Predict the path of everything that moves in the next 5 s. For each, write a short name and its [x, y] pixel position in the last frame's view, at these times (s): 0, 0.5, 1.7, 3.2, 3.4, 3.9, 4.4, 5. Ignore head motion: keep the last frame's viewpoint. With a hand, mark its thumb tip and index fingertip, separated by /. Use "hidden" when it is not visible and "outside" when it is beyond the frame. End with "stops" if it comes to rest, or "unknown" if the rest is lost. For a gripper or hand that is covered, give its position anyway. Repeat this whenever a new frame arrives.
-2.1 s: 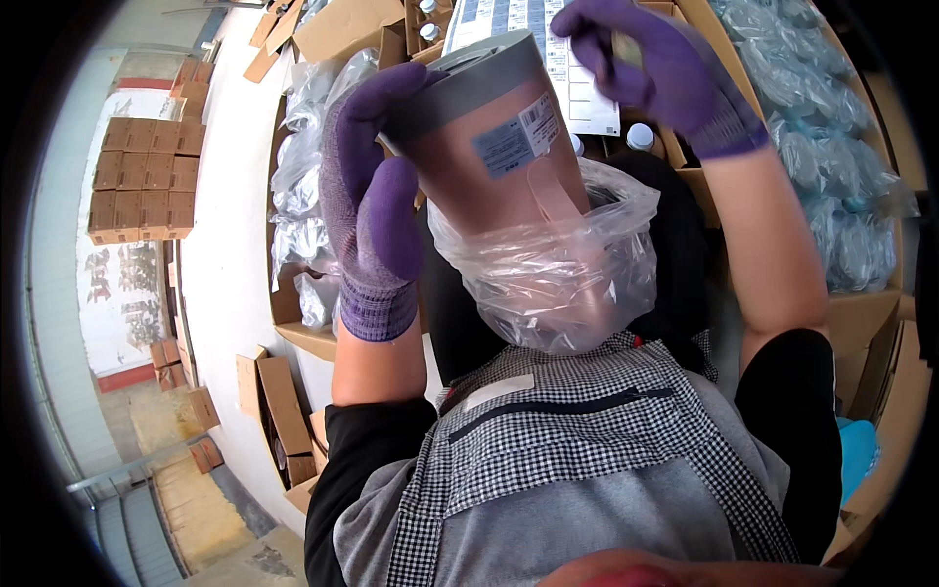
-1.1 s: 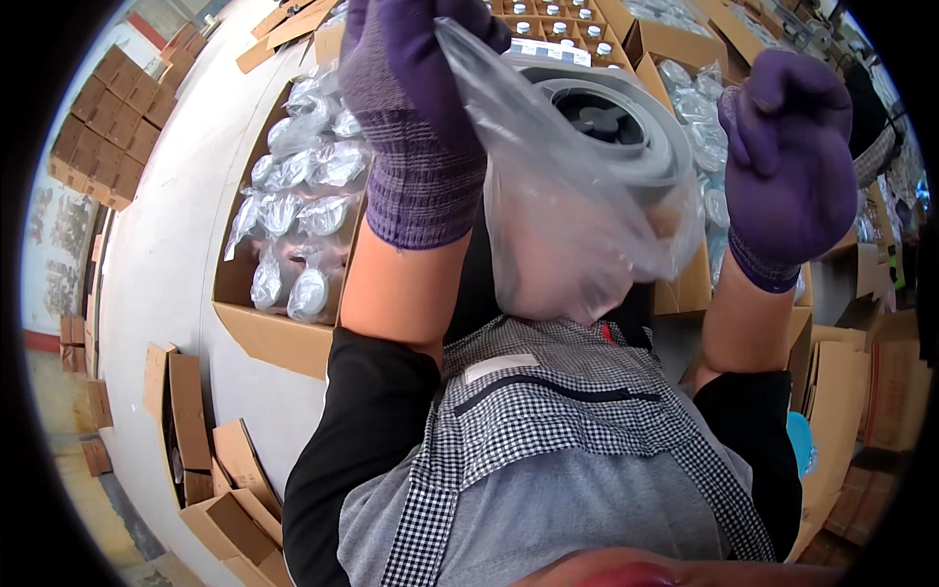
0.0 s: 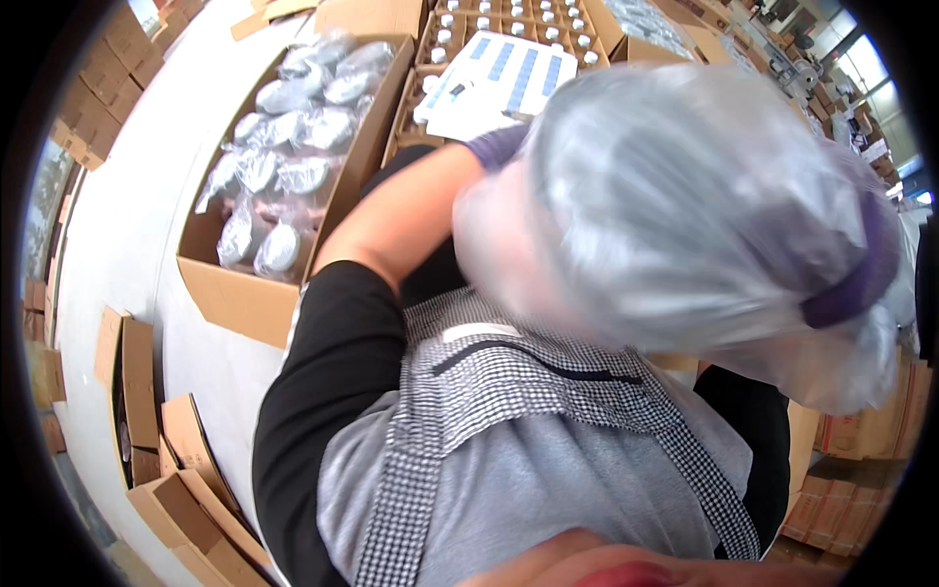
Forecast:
pink thermos with gray base: [631, 213] [594, 198] [218, 267] [211, 231] stops
clear plastic bag of the pink thermos: [660, 220] [574, 194] [209, 256] [213, 227] stops
light blue thermos body: hidden hidden hidden [688, 270] [688, 270] [685, 289] [699, 284] [655, 121]
clear plastic bag of the blue thermos: hidden hidden hidden [689, 270] [689, 270] [686, 285] [701, 277] [689, 155]
left hand: [580, 146]/[575, 161] [547, 210]/[533, 210] [220, 290]/[212, 290] [197, 204]/[189, 190] [274, 100]/[265, 82] [453, 208]/[459, 186] [467, 201]/[475, 181] [600, 156]/[530, 22]
right hand: [772, 105]/[758, 77] [727, 238]/[729, 215] [222, 201]/[224, 210] [685, 202]/[687, 199] [689, 259]/[690, 261] [672, 277]/[669, 272] [675, 262]/[675, 254] [758, 177]/[746, 163]

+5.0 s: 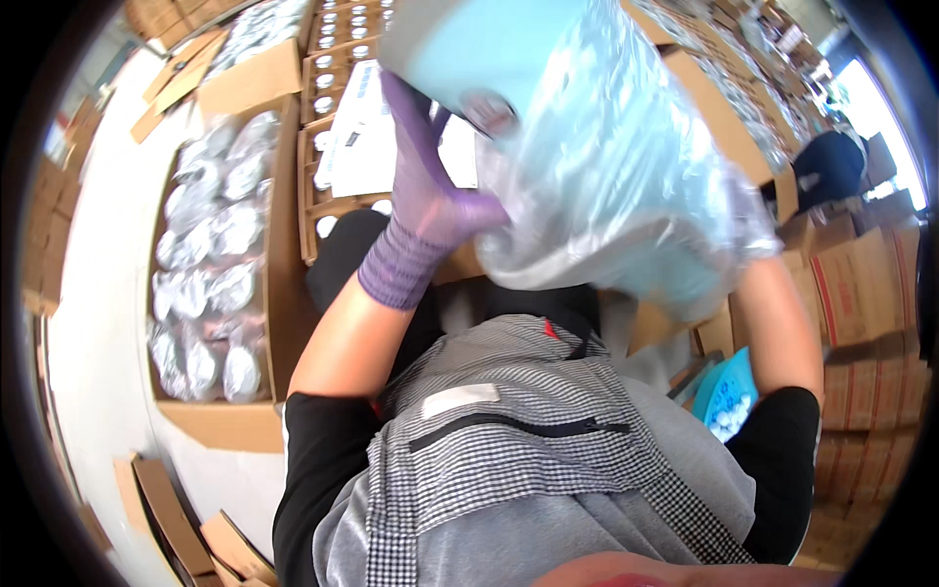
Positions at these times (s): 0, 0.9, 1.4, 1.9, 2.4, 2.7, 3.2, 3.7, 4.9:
light blue thermos body: [572, 139] [446, 233] [451, 227] [467, 240] stops
clear plastic bag of the blue thermos: [624, 183] [446, 260] [466, 281] stops
round gray thermos base cap: [418, 37] [440, 138] [443, 144] [461, 112] [463, 124] [437, 83] [427, 75] [463, 64] [458, 125]
left hand: [517, 205]/[391, 67] [407, 121]/[426, 140] [433, 148]/[437, 155] [353, 146]/[428, 139] [427, 109]/[427, 108] [385, 49]/[416, 63] [433, 100]/[415, 96] [458, 113]/[457, 61] [444, 96]/[445, 92]
right hand: [702, 148]/[684, 133] [513, 153]/[479, 136] [473, 185]/[459, 135] [499, 127]/[477, 92] [523, 99]/[468, 106] [469, 56]/[463, 48] [444, 67]/[434, 83] [454, 81]/[450, 57] [516, 103]/[531, 89]

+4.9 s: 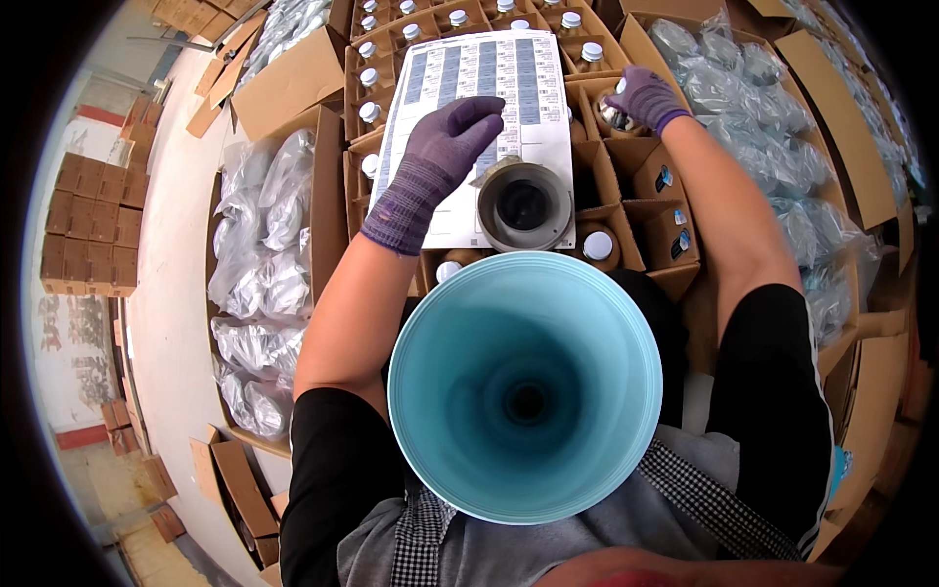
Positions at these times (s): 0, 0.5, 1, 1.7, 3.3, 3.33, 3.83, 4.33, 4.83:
light blue thermos body: [524, 389] [524, 389] [524, 389] [524, 389] [502, 378] [503, 378] [480, 373] [517, 347] [498, 343]
round gray thermos base cap: [524, 205] [524, 205] [524, 205] [524, 205] [499, 333] [501, 331] [447, 321] [532, 284] [502, 272]
silver glass vacuum liner: [616, 110] [478, 200] [445, 364] [478, 395] hidden hidden hidden hidden hidden
left hand: [496, 120]/[499, 107] outside [468, 509]/[341, 250] [412, 436]/[453, 294] [443, 431]/[470, 283] [450, 431]/[472, 282] [297, 282]/[402, 247] [439, 354]/[480, 268] [417, 283]/[451, 263]
right hand: [606, 97]/[624, 75] [633, 404]/[593, 411] [534, 498]/[514, 242] [609, 429]/[584, 395] [557, 223]/[493, 191] [554, 224]/[491, 193] [536, 302]/[507, 263] [589, 153]/[521, 173] [540, 175]/[502, 216]

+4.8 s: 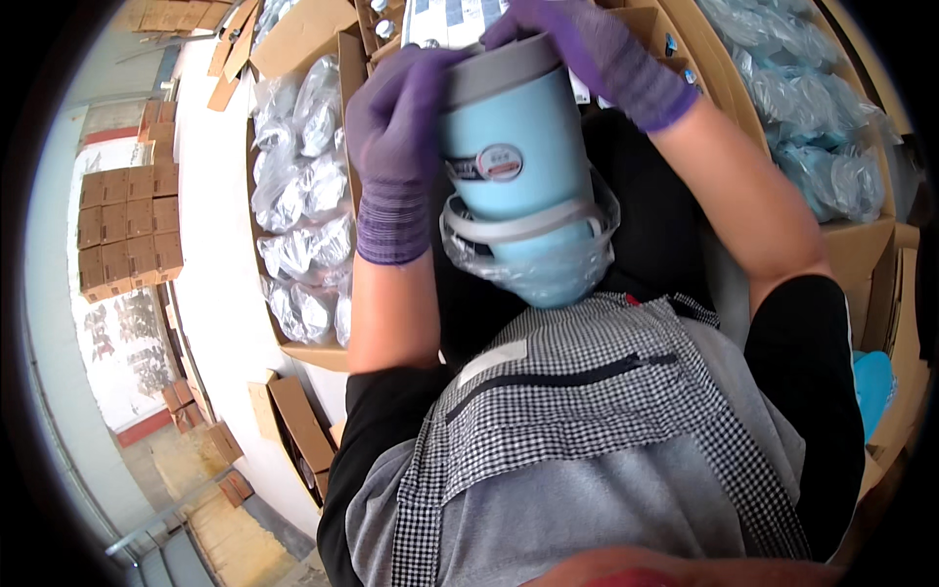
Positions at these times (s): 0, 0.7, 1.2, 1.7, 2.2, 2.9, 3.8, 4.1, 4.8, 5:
light blue thermos body: [521, 173] [533, 165] [529, 175] [513, 195] [495, 180] [536, 188] [519, 202] [528, 182] [524, 182] [530, 191]
clear plastic bag of the blue thermos: [536, 267] [536, 267] [536, 267] [536, 267] [536, 267] [507, 249] [542, 281] [542, 281] [524, 270] [534, 263]
round gray thermos base cap: [496, 66] [498, 57] [507, 68] [488, 86] [462, 76] [545, 34] [491, 115] [470, 95] [503, 58] [515, 60]
left hand: [422, 70]/[454, 68] [402, 68]/[437, 37] [453, 76]/[470, 60] [423, 95]/[457, 85] [307, 103]/[386, 42] [496, 136]/[491, 33] [418, 157]/[445, 140] [345, 75]/[431, 60] [418, 39]/[475, 32] [453, 40]/[504, 35]
right hand: outside/[492, 33] outside/[490, 1] [520, 6]/[489, 35] [536, 19]/[499, 48] [519, 3]/[481, 35] [556, 32]/[541, 45] [559, 37]/[512, 62] [538, 62]/[502, 44] [503, 2]/[528, 33] [502, 22]/[547, 34]

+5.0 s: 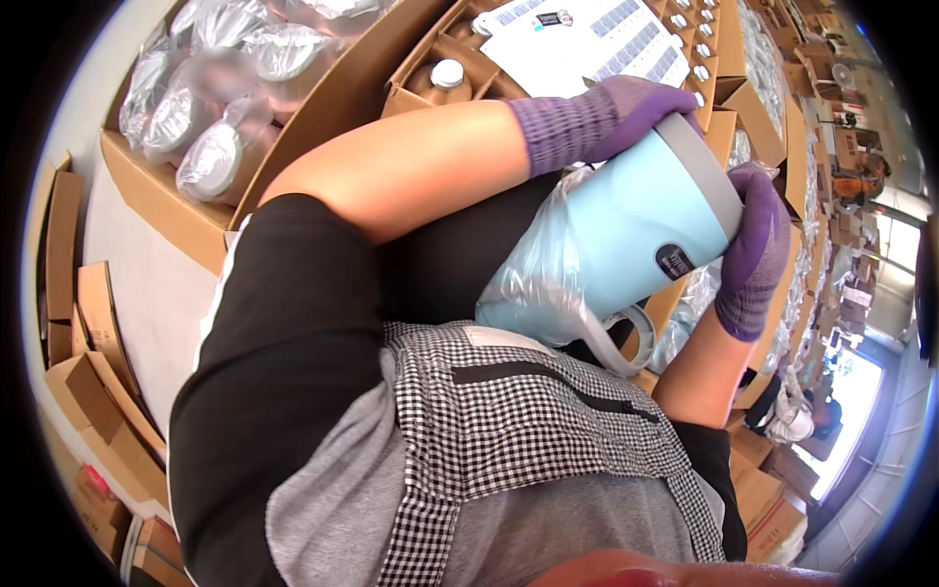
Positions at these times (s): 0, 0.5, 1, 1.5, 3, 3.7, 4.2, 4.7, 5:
light blue thermos body: [616, 242] [597, 257] [605, 235] [607, 238] [577, 229] [624, 263] [624, 262] [607, 253] [607, 240]
clear plastic bag of the blue thermos: [536, 282] [521, 280] [524, 281] [541, 320] stops
round gray thermos base cap: [704, 173] [720, 210] [691, 178] [655, 157] [643, 143] [684, 202] [710, 192] [702, 171] [697, 164]
left hand: [692, 106]/[698, 140] [725, 189]/[715, 172] [670, 144]/[682, 128] [660, 106]/[666, 129] [644, 59]/[635, 111] [705, 197]/[682, 188] [706, 152]/[691, 148] [696, 142]/[678, 138] [681, 116]/[665, 110]
right hand: [749, 177]/[727, 188] [689, 139]/[665, 133] [759, 188]/[696, 160] [727, 200]/[704, 177] [703, 160]/[674, 135] [707, 186]/[676, 163] [676, 472]/[691, 447] [670, 488]/[683, 459] [683, 470]/[697, 433]

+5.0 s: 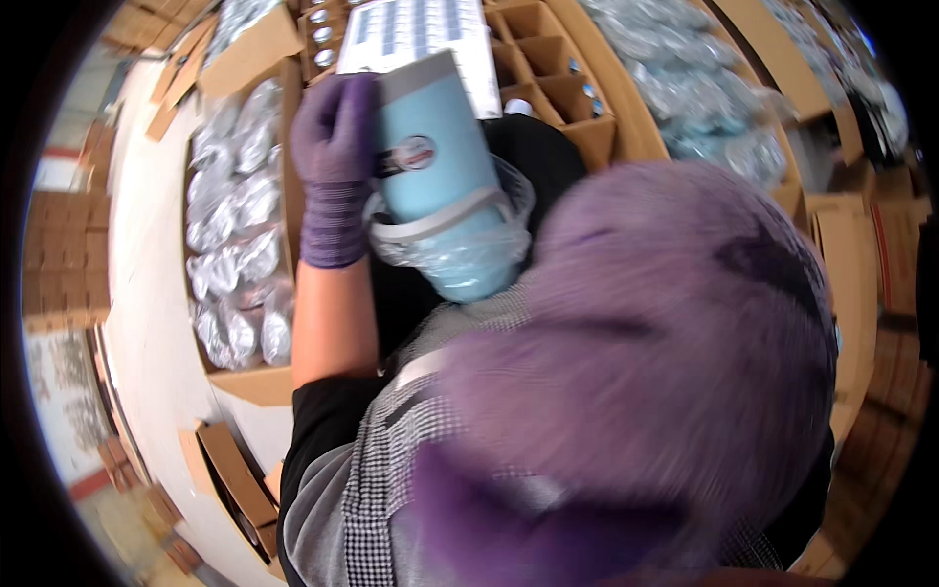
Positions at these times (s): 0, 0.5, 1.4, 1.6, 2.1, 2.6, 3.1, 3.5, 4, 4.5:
light blue thermos body: [440, 176] [423, 186] [530, 201] [583, 227] [555, 235] [458, 258] [374, 167] [394, 139] [407, 145] [403, 149]
clear plastic bag of the blue thermos: [462, 257] [462, 257] [482, 250] [511, 271] [476, 284] [430, 282] [444, 261] [456, 243] stops
round gray thermos base cap: [412, 76] [389, 93] [608, 114] [692, 147] [630, 187] [509, 197] [368, 86] [366, 72] [375, 67] [374, 67]
small flat blade knife: hidden hidden [416, 82] [416, 82] [416, 82] [416, 82] [426, 87] [436, 94] [457, 107] [474, 93]
left hand: [350, 94]/[357, 95] [344, 98]/[355, 99] [462, 124]/[469, 94] [525, 177]/[535, 145] [519, 169]/[535, 165] [464, 146]/[503, 150] [357, 170]/[345, 93] [335, 97]/[346, 81] [345, 76]/[357, 74] [343, 75]/[353, 72]
right hand: [528, 274]/[481, 233] [313, 136]/[295, 127] [627, 109]/[620, 104] [690, 184]/[671, 122] [677, 194]/[625, 164] [565, 208]/[513, 197] [361, 34]/[346, 38] [424, 71]/[430, 68] [469, 109]/[467, 104] [467, 100]/[464, 94]

